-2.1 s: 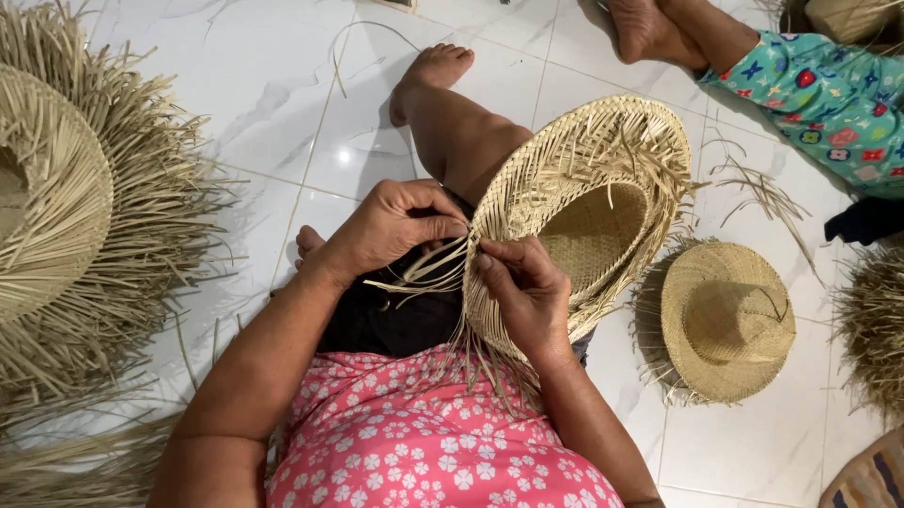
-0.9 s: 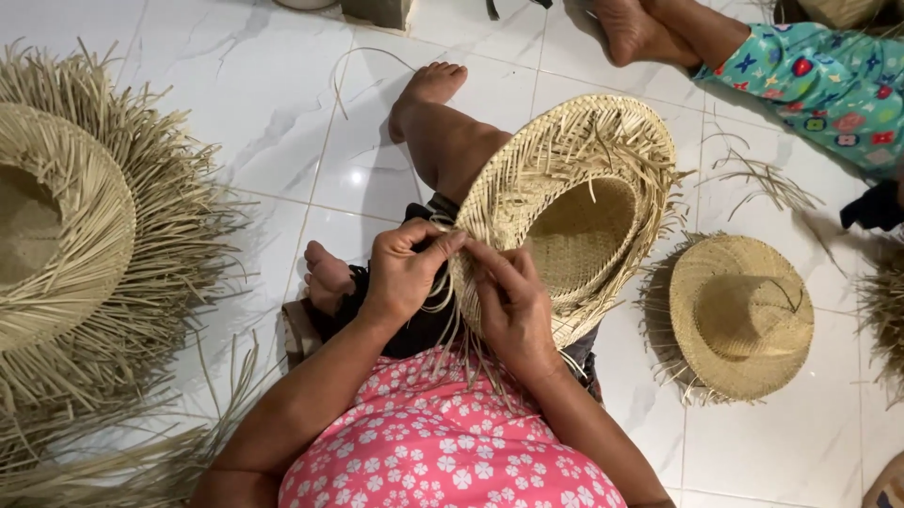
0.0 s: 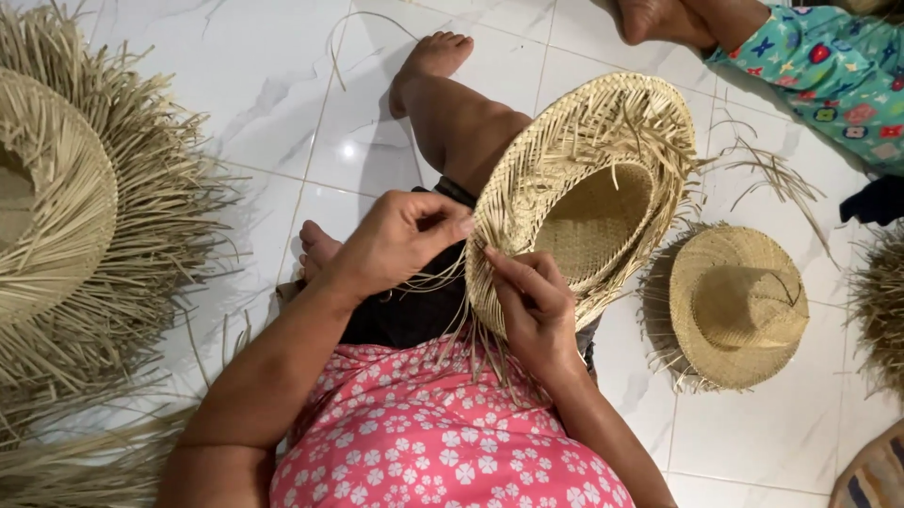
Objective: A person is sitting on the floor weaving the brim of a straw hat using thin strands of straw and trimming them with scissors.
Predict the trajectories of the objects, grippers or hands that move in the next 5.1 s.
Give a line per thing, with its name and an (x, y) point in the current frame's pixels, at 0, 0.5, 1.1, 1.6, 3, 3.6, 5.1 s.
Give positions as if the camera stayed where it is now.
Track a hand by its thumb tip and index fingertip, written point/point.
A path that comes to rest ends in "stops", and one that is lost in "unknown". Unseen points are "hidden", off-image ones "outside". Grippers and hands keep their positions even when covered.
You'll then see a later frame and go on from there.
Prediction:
left hand: (467, 230)/(471, 225) (480, 232)/(481, 204) (479, 233)/(480, 208) (480, 239)/(484, 218) (462, 234)/(468, 227) (459, 213)/(460, 209) (485, 228)/(475, 235)
right hand: (495, 279)/(486, 256) (501, 279)/(490, 255) (501, 279)/(494, 255) (500, 273)/(496, 255) (487, 242)/(489, 227) (489, 244)/(491, 232) (483, 260)/(480, 236)

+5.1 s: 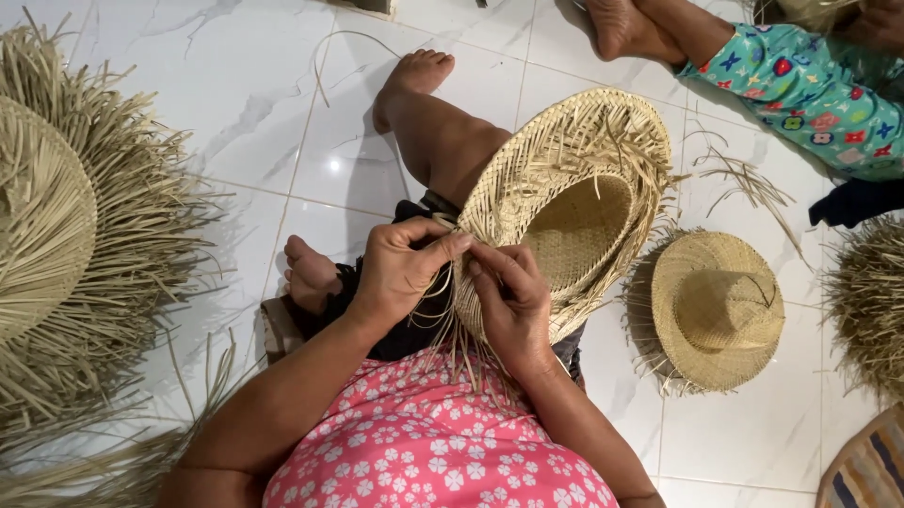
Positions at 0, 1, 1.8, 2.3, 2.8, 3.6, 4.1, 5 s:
left hand: (472, 237)/(463, 244) (460, 233)/(461, 227) (462, 240)/(461, 235) (407, 273)/(418, 268) (459, 246)/(464, 235) (461, 250)/(468, 233) (452, 248)/(473, 233) (447, 244)/(459, 238)
right hand: (471, 268)/(468, 245) (498, 305)/(481, 275) (499, 304)/(481, 269) (499, 292)/(491, 272) (488, 288)/(477, 264) (483, 286)/(477, 265) (483, 282)/(476, 262) (472, 267)/(471, 253)

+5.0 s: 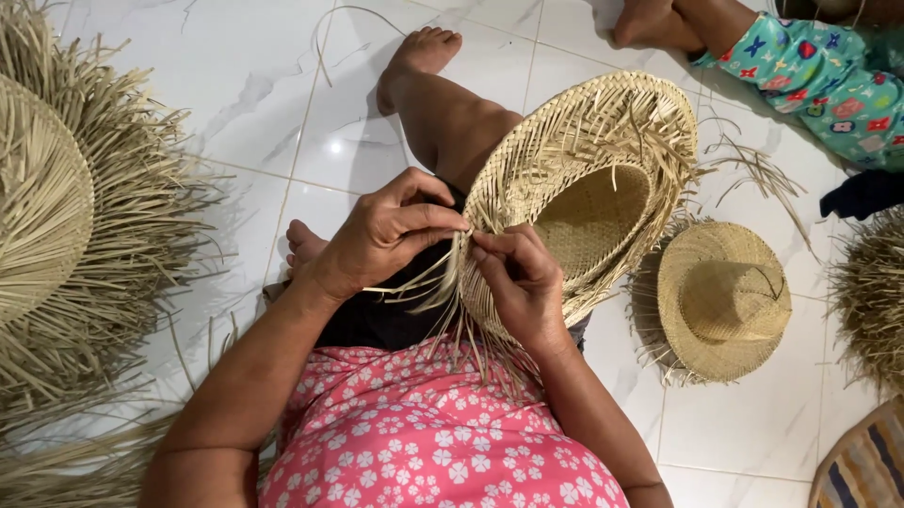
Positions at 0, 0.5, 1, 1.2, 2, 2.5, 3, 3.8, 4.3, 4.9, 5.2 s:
left hand: (453, 230)/(465, 224) (440, 235)/(442, 230) (436, 221)/(442, 212) (438, 223)/(444, 213) (451, 220)/(460, 212) (457, 227)/(454, 209) (459, 226)/(456, 205) (472, 248)/(453, 256) (463, 237)/(461, 237) (427, 262)/(460, 240) (473, 241)/(474, 226)
right hand: (477, 254)/(476, 240) (479, 252)/(478, 238) (479, 251)/(479, 236) (480, 250)/(479, 237) (479, 248)/(481, 233) (480, 248)/(480, 232) (478, 251)/(479, 236) (480, 262)/(479, 237) (493, 289)/(476, 251) (534, 303)/(520, 290) (500, 291)/(490, 268)

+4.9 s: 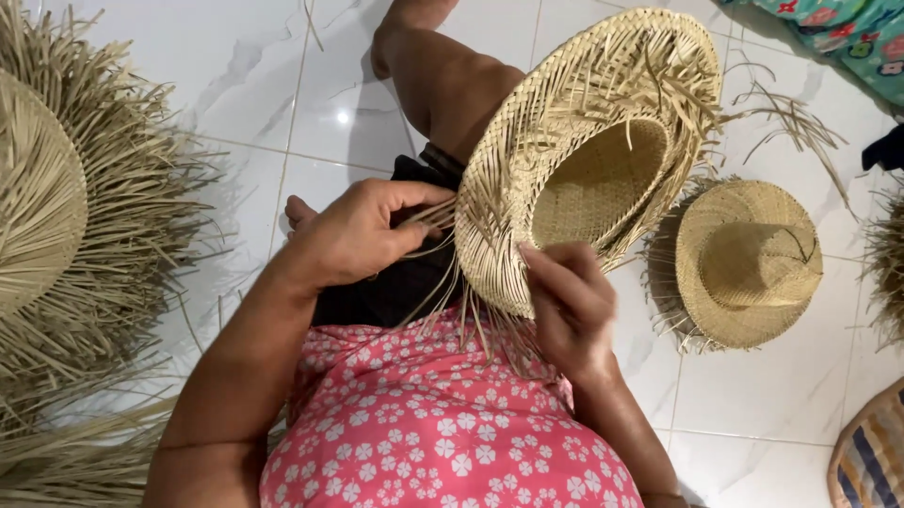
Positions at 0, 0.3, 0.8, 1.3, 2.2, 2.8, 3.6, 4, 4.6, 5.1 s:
left hand: (420, 233)/(454, 207) (468, 208)/(469, 192) (463, 202)/(463, 183) (454, 210)/(463, 191) (434, 206)/(457, 182) (440, 188)/(452, 180) (429, 187)/(433, 181) (436, 181)/(438, 176) (446, 183)/(443, 169) (423, 177)/(412, 165)
right hand: (536, 272)/(520, 259) (500, 261)/(487, 237) (492, 252)/(476, 227) (481, 250)/(475, 228) (467, 231)/(467, 215) (468, 212)/(469, 195) (469, 211)/(469, 196) (468, 214)/(469, 197) (464, 217)/(467, 201) (481, 231)/(464, 201)

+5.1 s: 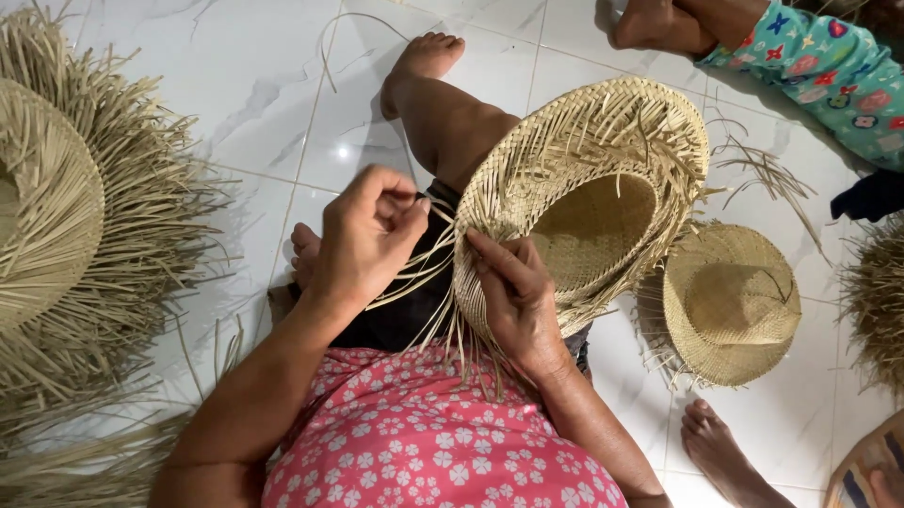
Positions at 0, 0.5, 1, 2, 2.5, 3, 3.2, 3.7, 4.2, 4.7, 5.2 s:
large straw hat with partly woven brim: (581, 209) (570, 210) (575, 203) (561, 202) (569, 201) (568, 202) (569, 202) (567, 203) (565, 198) (565, 199) (565, 205)
left hand: (432, 214)/(422, 203) (454, 230)/(455, 236) (458, 226)/(461, 225) (457, 248)/(455, 221) (451, 240)/(465, 224) (462, 232)/(468, 220) (466, 235)/(468, 222) (461, 240)/(471, 230) (451, 241)/(472, 229) (449, 242)/(471, 230) (422, 201)/(454, 187)
right hand: (483, 265)/(468, 237) (502, 305)/(477, 262) (514, 313)/(486, 275) (551, 283)/(556, 261) (482, 280)/(476, 258) (487, 278)/(478, 256) (486, 279)/(478, 257) (481, 280)/(479, 258) (481, 278)/(477, 258) (483, 272)/(480, 257) (467, 251)/(472, 243)

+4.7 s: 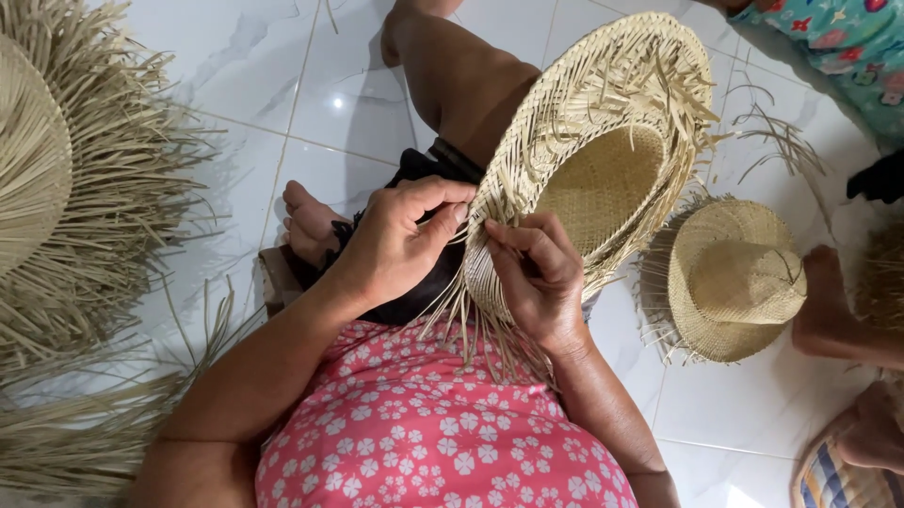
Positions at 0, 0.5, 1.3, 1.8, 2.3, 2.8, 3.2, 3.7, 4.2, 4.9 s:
left hand: (456, 210)/(481, 197) (428, 162)/(465, 148) (444, 200)/(449, 193) (435, 191)/(442, 187) (456, 181)/(459, 185) (457, 195)/(453, 197) (457, 220)/(434, 207) (460, 200)/(462, 189) (462, 200)/(464, 185) (463, 206)/(472, 190)
right hand: (490, 243)/(488, 227) (474, 219)/(481, 211) (475, 223)/(483, 216) (475, 221)/(480, 214) (476, 223)/(483, 214) (480, 228)/(481, 206) (485, 233)/(481, 207) (499, 240)/(479, 200) (529, 287)/(497, 245) (492, 249)/(483, 225)

